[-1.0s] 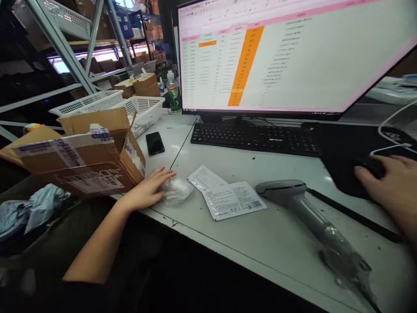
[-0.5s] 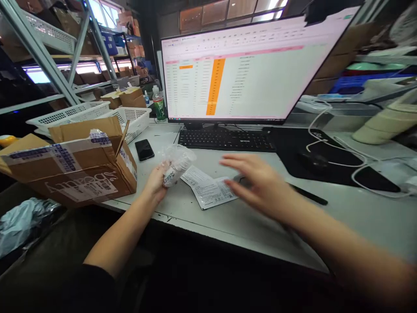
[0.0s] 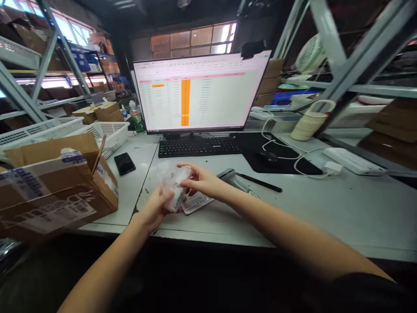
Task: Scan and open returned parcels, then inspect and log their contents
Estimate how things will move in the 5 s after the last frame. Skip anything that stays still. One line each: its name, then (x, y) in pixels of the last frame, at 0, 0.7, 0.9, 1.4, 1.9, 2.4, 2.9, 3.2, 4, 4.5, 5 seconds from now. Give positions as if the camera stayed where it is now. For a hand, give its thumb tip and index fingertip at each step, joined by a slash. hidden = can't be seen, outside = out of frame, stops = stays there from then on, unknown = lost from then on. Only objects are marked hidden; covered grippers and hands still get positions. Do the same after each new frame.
small white bottle in bubble wrap: (175, 188) (162, 168) (162, 167) (162, 168) (163, 168) (164, 168) (163, 168) (165, 169) (162, 170) stops
left hand: (176, 187)/(177, 177) (160, 165)/(164, 160) (160, 165)/(164, 161) (160, 166)/(164, 161) (160, 165)/(164, 163) (161, 167)/(166, 163) (161, 165)/(164, 163) (161, 166)/(166, 164) (160, 171)/(166, 168) stops
right hand: (179, 184)/(175, 167) (232, 152)/(224, 148) (233, 147)/(228, 142) (235, 149)/(230, 150) (233, 148)/(228, 142) (235, 144)/(233, 137) (243, 142)/(241, 136) (262, 155)/(266, 150) (265, 155)/(265, 152) stops

